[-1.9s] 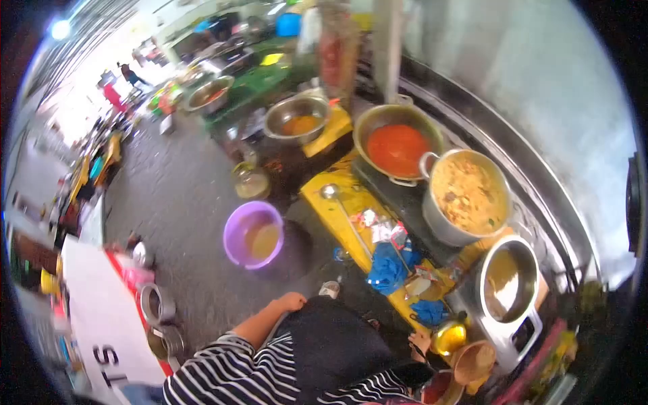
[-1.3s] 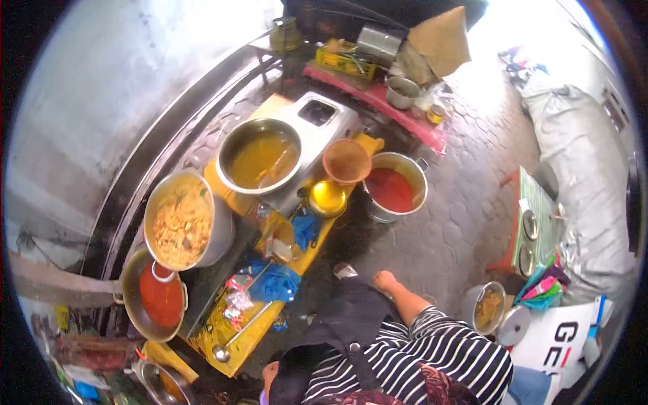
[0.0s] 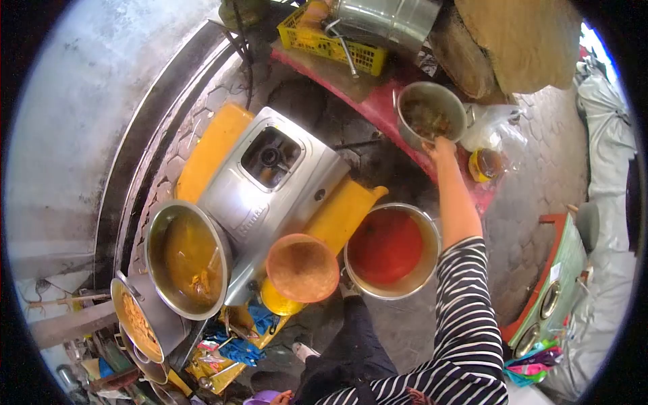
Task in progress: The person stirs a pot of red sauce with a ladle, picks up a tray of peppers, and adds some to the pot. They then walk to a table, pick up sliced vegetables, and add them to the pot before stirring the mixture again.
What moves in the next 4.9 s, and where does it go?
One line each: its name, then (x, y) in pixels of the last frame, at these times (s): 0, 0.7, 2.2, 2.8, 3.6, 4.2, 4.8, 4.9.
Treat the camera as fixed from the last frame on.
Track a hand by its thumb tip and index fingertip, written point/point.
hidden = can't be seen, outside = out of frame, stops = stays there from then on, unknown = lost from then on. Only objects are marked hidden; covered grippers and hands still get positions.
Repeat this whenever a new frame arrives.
small metal pot of chopped brown pieces: (430, 115) (317, 296) (137, 385) outside outside outside outside outside
long-handled steel ladle: (223, 371) (223, 371) (223, 371) (219, 370) (215, 370) (194, 383) (165, 402) (162, 401)
left hand: (284, 386)/(288, 387) (296, 402)/(298, 397) outside outside outside outside outside outside
right hand: (437, 137)/(437, 134) (363, 294)/(358, 274) (119, 381)/(118, 376) outside/(158, 404) (217, 368)/(218, 364) (195, 390)/(197, 385) outside outside

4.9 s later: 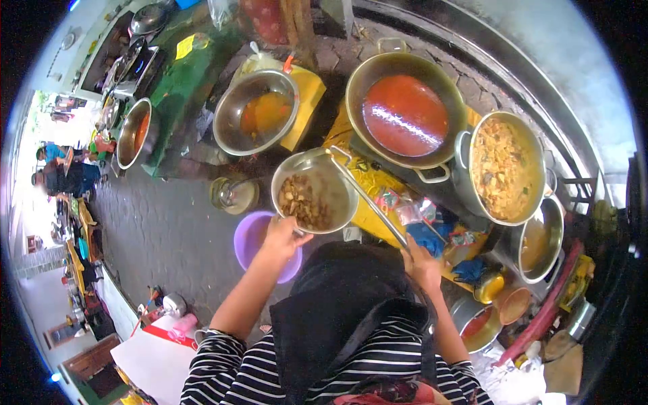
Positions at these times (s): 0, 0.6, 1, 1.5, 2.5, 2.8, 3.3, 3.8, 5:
small metal pot of chopped brown pieces: (315, 191) (352, 151) (362, 145) (372, 145) (382, 144) (381, 145) (384, 146) (386, 147) (386, 154)
long-handled steel ladle: (362, 192) (401, 186) (412, 181) (415, 182) (434, 186) (436, 187) (439, 187) (444, 189) (439, 196)
left hand: (297, 222)/(294, 210) (326, 165)/(326, 159) (339, 145)/(336, 141) (349, 140)/(347, 138) (366, 135)/(360, 135) (366, 137)/(360, 137) (371, 139)/(364, 138) (373, 140)/(366, 138) (375, 145)/(367, 143)
right hand: (406, 252)/(412, 237) (422, 251)/(431, 231) (430, 254)/(435, 232) (428, 254)/(434, 234) (441, 248)/(446, 229) (443, 249)/(444, 229) (447, 251)/(446, 231) (452, 252)/(449, 233) (444, 258)/(443, 241)

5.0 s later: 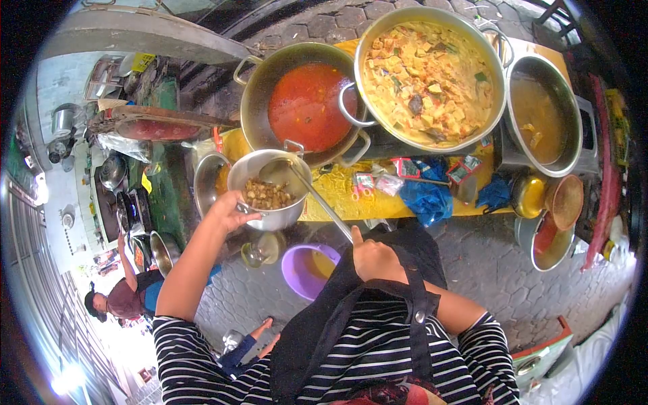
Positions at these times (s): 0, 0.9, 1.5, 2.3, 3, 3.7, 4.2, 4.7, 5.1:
small metal pot of chopped brown pieces: (268, 187) (271, 186) (266, 191) (252, 223) (260, 272) (275, 246) (294, 215) (305, 209) (308, 211)
long-handled steel ladle: (317, 197) (319, 198) (310, 205) (288, 180) (293, 141) (298, 137) (298, 143) (312, 124) (318, 158)
left hand: (245, 196)/(251, 191) (245, 195)/(251, 191) (242, 201)/(246, 194) (255, 255)/(253, 240) (264, 297)/(261, 291) (278, 273)/(274, 265) (299, 238)/(292, 234) (310, 233)/(303, 230) (312, 235)/(309, 234)
right hand: (365, 250)/(361, 230) (364, 251)/(362, 233) (351, 258)/(351, 237) (339, 248)/(336, 224) (322, 173)/(320, 156) (328, 176)/(329, 158) (331, 186)/(333, 165) (332, 158)/(336, 144) (331, 178)/(335, 178)

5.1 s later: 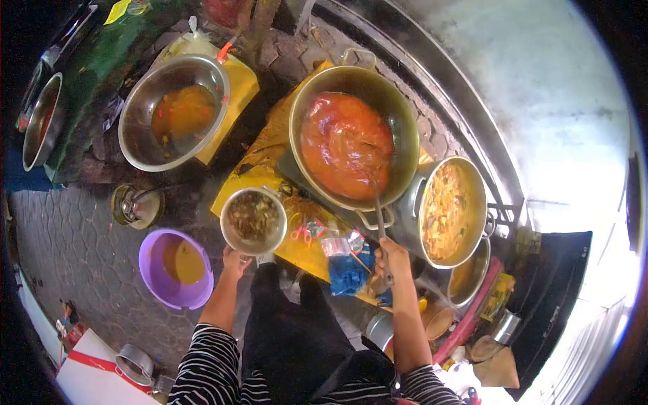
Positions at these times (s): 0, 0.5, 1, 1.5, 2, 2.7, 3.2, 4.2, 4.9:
long-handled steel ladle: (379, 211) (377, 220) (365, 225) (355, 227) (355, 220) (357, 224) (361, 230) (374, 232) (318, 234)
right hand: (383, 239)/(379, 238) (397, 251)/(386, 248) (384, 272)/(377, 267) (359, 293)/(363, 278) (364, 288)/(370, 274) (366, 297)/(372, 281) (370, 301)/(378, 285) (393, 300)/(400, 284) (360, 316)/(365, 296)

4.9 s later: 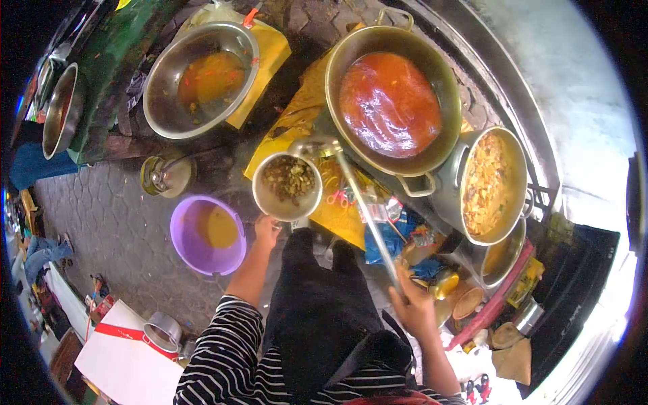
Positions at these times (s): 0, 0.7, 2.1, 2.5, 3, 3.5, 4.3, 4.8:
small metal pot of chopped brown pieces: (287, 186) (289, 182) (305, 186) (304, 185) (290, 175) stops
long-handled steel ladle: (357, 196) (325, 215) (338, 210) (339, 210) (323, 201) (329, 206) (430, 148) (435, 134)
left hand: (272, 218)/(272, 217) (274, 213)/(273, 213) (288, 217)/(285, 211) (283, 213)/(281, 210) (260, 195)/(263, 199) (263, 205)/(263, 205) (248, 245)/(246, 242) (243, 250)/(244, 250)
right hand: (396, 289)/(403, 268) (355, 258)/(358, 241) (374, 254)/(371, 232) (371, 247)/(371, 229) (358, 244)/(363, 228) (362, 250)/(365, 239) (445, 205)/(438, 215) (444, 176)/(440, 183)

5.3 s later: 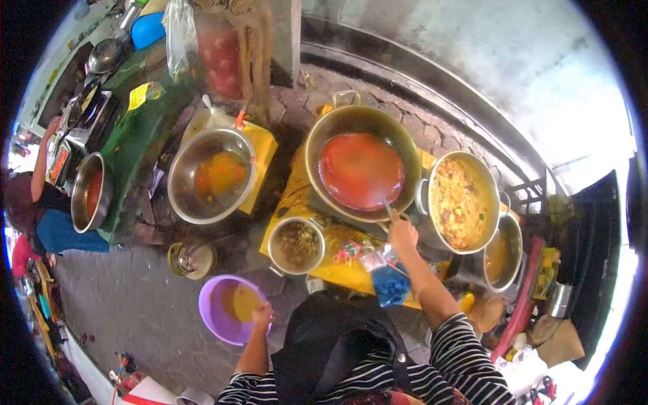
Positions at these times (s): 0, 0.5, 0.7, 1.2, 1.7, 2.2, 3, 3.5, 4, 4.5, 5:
long-handled steel ladle: (386, 204) (382, 186) (387, 185) (394, 203) (396, 199) (389, 221) hidden hidden hidden hidden hidden
left hand: (267, 304)/(269, 305) (267, 303)/(269, 301) (270, 305)/(270, 304) (278, 318)/(280, 319) (308, 347)/(309, 345) (311, 377)/(312, 375) outside outside outside outside outside
right hand: (397, 222)/(397, 211) (394, 229)/(396, 216) (397, 232)/(402, 216) (403, 243)/(409, 228) (402, 236)/(407, 224) (385, 255)/(392, 232) (329, 340)/(332, 330) (271, 326)/(274, 322) (182, 348)/(182, 346) (149, 353)/(151, 351) (109, 325)/(110, 324)

